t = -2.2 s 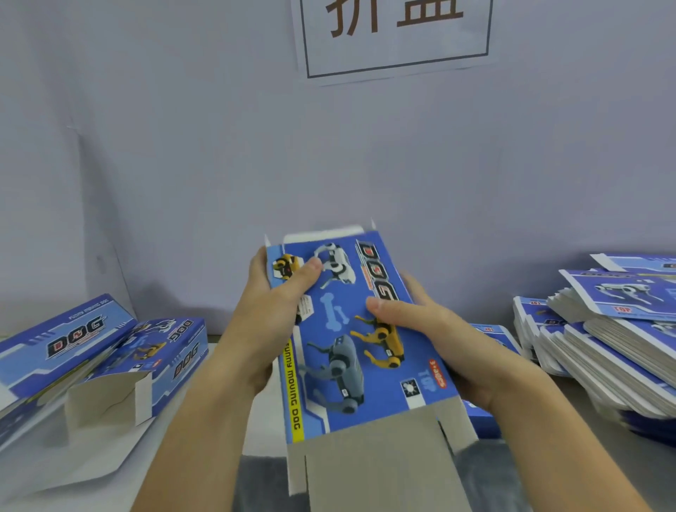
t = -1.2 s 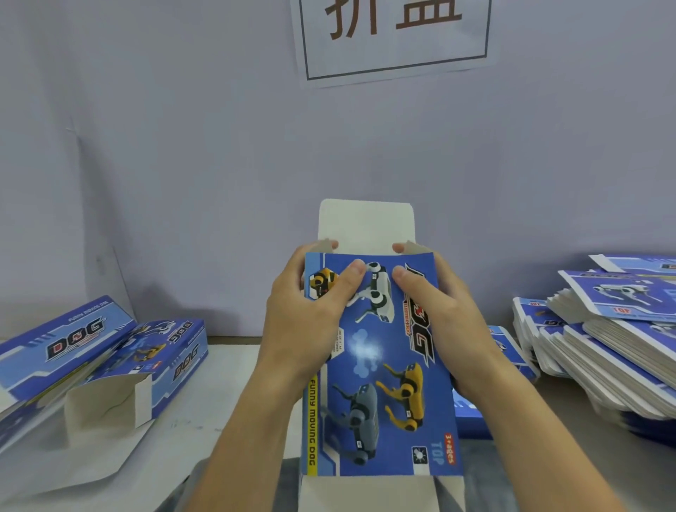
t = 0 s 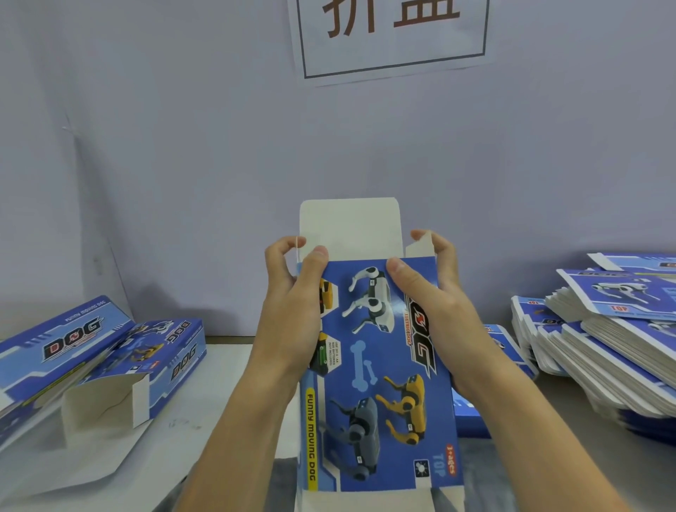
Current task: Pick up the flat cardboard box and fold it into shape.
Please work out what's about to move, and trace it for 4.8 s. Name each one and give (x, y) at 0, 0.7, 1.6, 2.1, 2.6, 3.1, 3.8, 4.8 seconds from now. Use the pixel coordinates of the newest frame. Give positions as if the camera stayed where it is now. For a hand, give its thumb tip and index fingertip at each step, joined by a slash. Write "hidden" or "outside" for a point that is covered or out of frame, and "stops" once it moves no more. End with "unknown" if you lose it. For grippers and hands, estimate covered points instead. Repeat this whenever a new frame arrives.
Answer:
blue robot dog cardboard box: (377, 374) (381, 374) (376, 389) (379, 384) (440, 418) (413, 446) (414, 441) (378, 347)
left hand: (312, 246)/(311, 244) (318, 246)/(308, 242) (302, 261)/(324, 268) (289, 255)/(306, 260) (301, 286)/(311, 280) (339, 303)/(345, 303) (336, 317)/(339, 313) (335, 256)/(334, 246)
right hand: (395, 265)/(406, 233) (396, 269)/(401, 232) (412, 256)/(396, 285) (405, 270)/(399, 237) (414, 265)/(379, 314) (383, 311)/(374, 310) (389, 319)/(385, 313) (401, 245)/(396, 224)

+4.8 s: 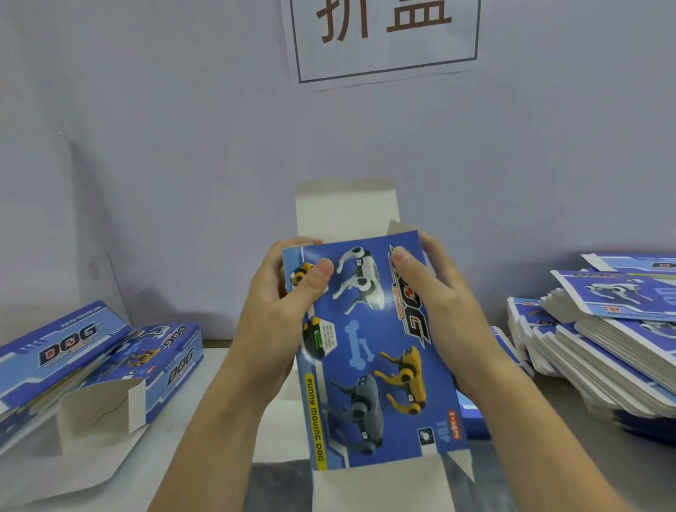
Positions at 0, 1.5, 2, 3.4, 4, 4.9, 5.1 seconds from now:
blue robot dog cardboard box: (372, 350) (373, 386) (373, 382) (369, 391) (285, 300) (356, 367) (352, 385)
left hand: (328, 261)/(328, 251) (322, 266)/(336, 267) (323, 261)/(331, 277) (366, 294)/(361, 278) (187, 255)/(174, 274) (298, 276)/(290, 262) (309, 275)/(315, 250)
right hand: (395, 249)/(390, 228) (398, 265)/(393, 274) (397, 259)/(390, 270) (404, 271)/(384, 274) (378, 272)/(367, 310) (383, 305)/(400, 257) (385, 302)/(381, 265)

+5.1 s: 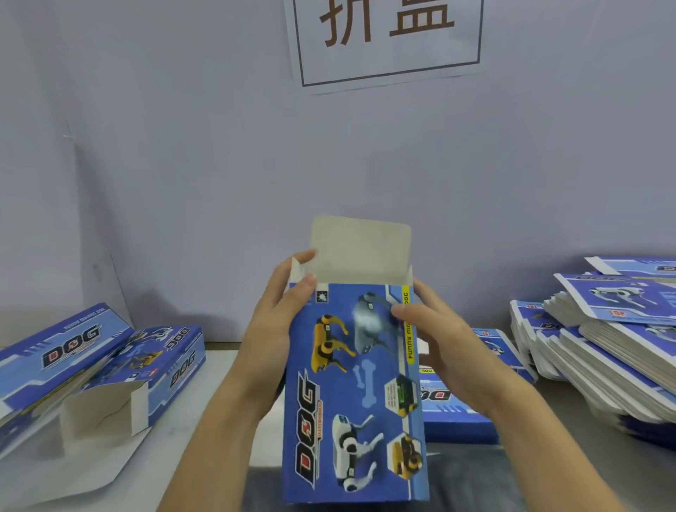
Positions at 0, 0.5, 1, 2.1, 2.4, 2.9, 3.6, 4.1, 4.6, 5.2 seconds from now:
blue robot dog cardboard box: (356, 389) (373, 393) (363, 395) (369, 404) (370, 406) (370, 409) (370, 405) (370, 405) (368, 404) (416, 387)
left hand: (312, 278)/(318, 253) (332, 275)/(334, 273) (326, 281)/(323, 277) (321, 274)/(326, 273) (297, 264)/(337, 271) (320, 300)/(325, 323) (320, 270)/(325, 282) (322, 274)/(342, 302) (305, 281)/(330, 291) (314, 249)/(342, 273)
right hand: (389, 306)/(384, 268) (398, 283)/(396, 264) (397, 284)/(396, 274) (408, 285)/(389, 267) (423, 272)/(385, 264) (403, 304)/(385, 317) (395, 297)/(400, 281) (418, 274)/(379, 306) (424, 291)/(393, 298) (406, 278)/(395, 276)

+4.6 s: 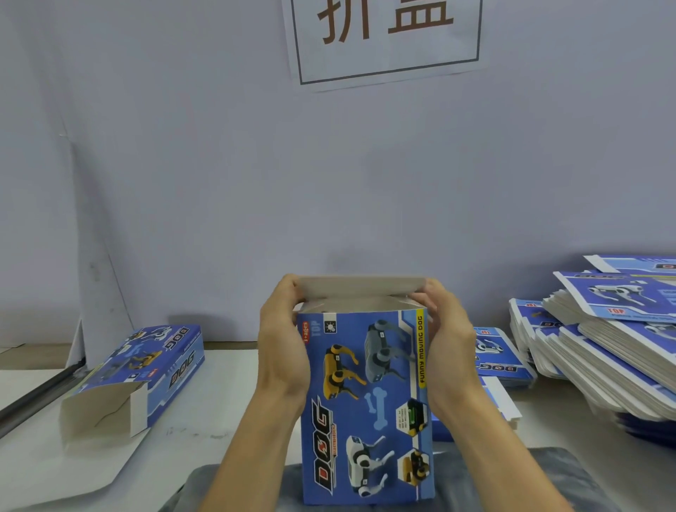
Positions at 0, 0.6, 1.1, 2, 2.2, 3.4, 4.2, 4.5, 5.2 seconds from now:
blue robot dog cardboard box: (367, 403) (415, 387) (371, 444) (378, 455) (382, 417) outside stops
blue robot dog cardboard box: hidden hidden hidden hidden hidden (423, 392) (349, 269) (366, 305) (354, 317)
left hand: (303, 280)/(329, 290) (313, 247)/(341, 272) (327, 325)/(339, 325) (339, 325)/(340, 323) (336, 302)/(353, 305) (366, 368)/(362, 350) (303, 267)/(286, 251) (346, 298)/(334, 274) (357, 283)/(322, 198)
right hand: (423, 290)/(392, 297) (405, 276)/(394, 275) (401, 316)/(386, 314) (387, 327)/(381, 322) (435, 304)/(433, 289) (389, 409)/(373, 378) (447, 226)/(431, 207) (409, 270)/(430, 211) (398, 261)/(393, 221)

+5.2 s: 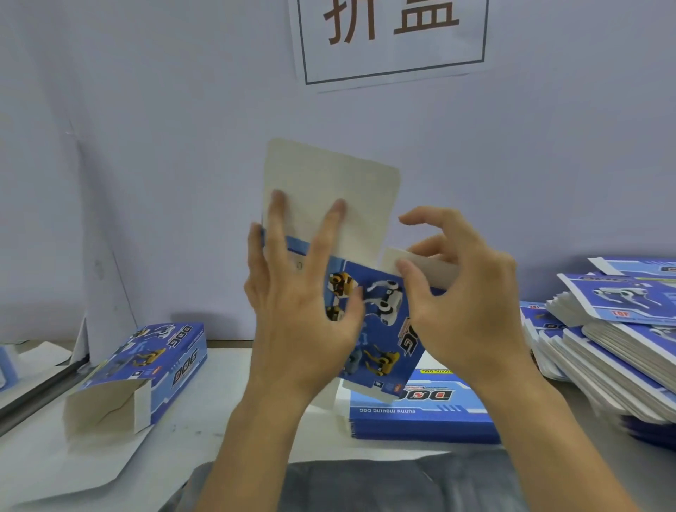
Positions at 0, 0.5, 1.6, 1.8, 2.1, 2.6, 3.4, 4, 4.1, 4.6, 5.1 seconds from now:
blue robot dog cardboard box: (359, 317) (360, 306) (367, 291) (366, 287) (355, 260) (354, 233) (382, 291) (385, 309) (386, 313) (382, 316) (390, 326)
left hand: (361, 282)/(328, 197) (375, 284)/(349, 224) (412, 277)/(355, 261) (421, 325)/(352, 257) (395, 286)/(318, 243) (403, 280)/(339, 233) (383, 252)/(348, 212) (375, 250)/(362, 257) (372, 253)/(345, 232) (366, 233)/(300, 172) (372, 222)/(350, 216)
right hand: (402, 261)/(399, 221) (410, 244)/(405, 219) (424, 245)/(457, 291) (425, 239)/(461, 288) (386, 236)/(377, 224) (378, 283)/(367, 264) (368, 273)/(406, 198) (400, 269)/(428, 222) (404, 270)/(413, 225) (399, 273)/(434, 179) (446, 209)/(414, 218)

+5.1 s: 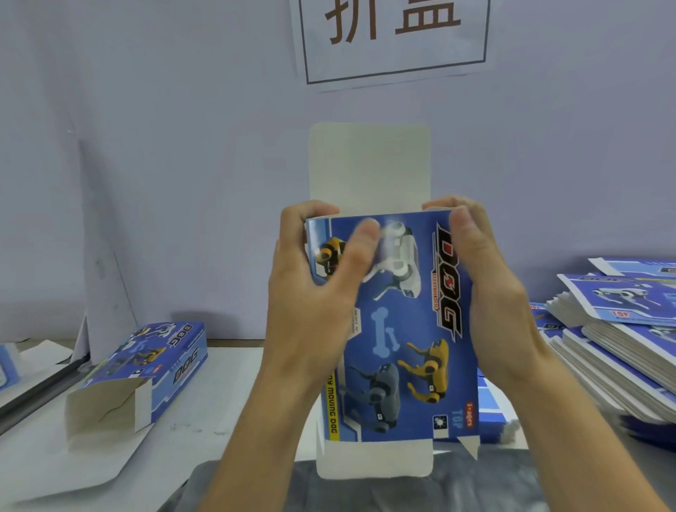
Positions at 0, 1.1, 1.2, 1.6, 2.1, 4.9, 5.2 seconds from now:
blue robot dog cardboard box: (391, 325) (379, 348) (380, 350) (385, 334) (433, 292) (410, 379) (397, 339)
left hand: (373, 221)/(351, 216) (288, 235)/(324, 250) (282, 239)/(323, 253) (269, 223)/(293, 206) (308, 241)/(345, 249) (385, 282)/(339, 262) (343, 235)/(334, 228)
right hand: (447, 209)/(415, 218) (460, 239)/(413, 251) (458, 240)/(412, 255) (445, 231)/(451, 176) (539, 190)/(488, 206) (444, 251)/(416, 282) (414, 237)/(415, 211)

